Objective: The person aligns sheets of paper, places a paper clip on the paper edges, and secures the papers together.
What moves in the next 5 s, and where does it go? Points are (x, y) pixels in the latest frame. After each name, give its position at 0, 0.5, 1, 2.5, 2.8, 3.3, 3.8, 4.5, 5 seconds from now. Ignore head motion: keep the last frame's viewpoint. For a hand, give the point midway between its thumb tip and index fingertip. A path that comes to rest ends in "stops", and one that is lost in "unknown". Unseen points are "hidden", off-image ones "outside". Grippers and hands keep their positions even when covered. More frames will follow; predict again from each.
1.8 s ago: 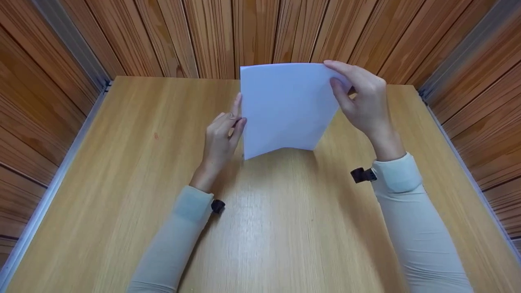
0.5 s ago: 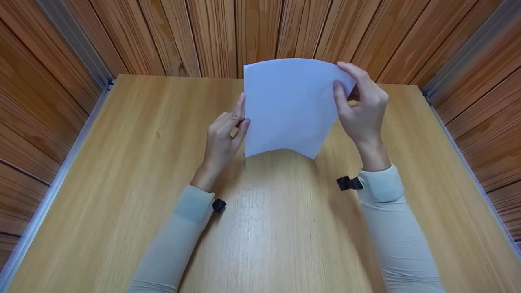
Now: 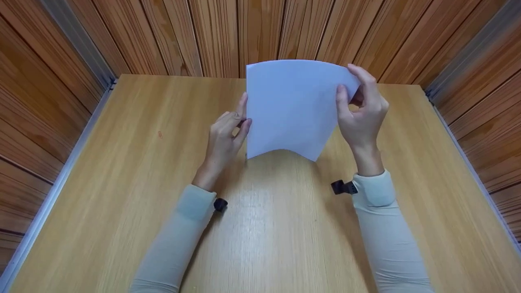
right hand: (349, 77) (352, 82) (354, 83) (357, 92) (355, 94) (354, 94) (352, 96) (350, 97) (349, 99)

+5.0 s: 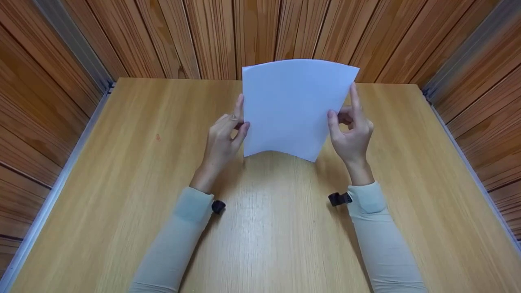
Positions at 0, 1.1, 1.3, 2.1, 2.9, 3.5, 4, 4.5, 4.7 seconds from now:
right hand: (346, 100) (342, 102) (342, 101) (339, 102) (335, 103) (334, 103) (331, 105) stops

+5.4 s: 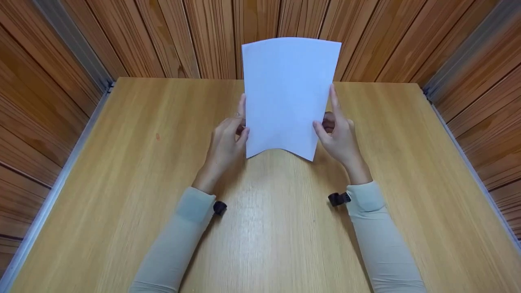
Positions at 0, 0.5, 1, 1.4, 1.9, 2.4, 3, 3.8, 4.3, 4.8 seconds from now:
stack of white paper sheets: (286, 96) (284, 96) (281, 100) (280, 103) (278, 105) (277, 106) (276, 108) (278, 110) (281, 110) (283, 111)
left hand: (253, 123) (252, 121) (249, 122) (241, 112) (240, 109) (237, 107) (235, 106) (238, 107) (241, 108) (243, 108)

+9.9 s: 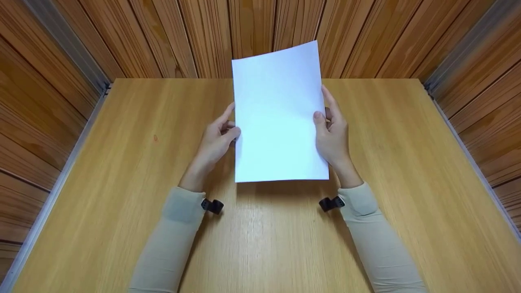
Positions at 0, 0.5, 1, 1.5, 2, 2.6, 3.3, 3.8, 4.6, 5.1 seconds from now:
left hand: (241, 115) (239, 116) (234, 114) (222, 114) (193, 113) (169, 126) (166, 133) (161, 132) (162, 137) (162, 137)

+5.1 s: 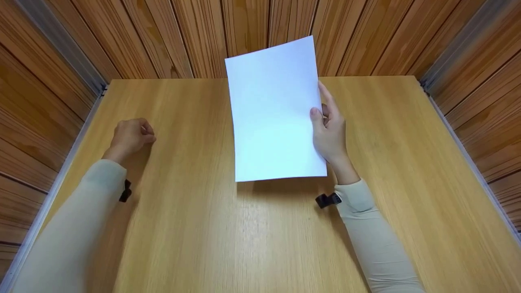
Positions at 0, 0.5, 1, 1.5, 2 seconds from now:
small orange paper clip: hidden hidden hidden (191, 97) (200, 81)
left hand: (159, 137) (162, 131) (177, 116) (194, 101) (202, 83)

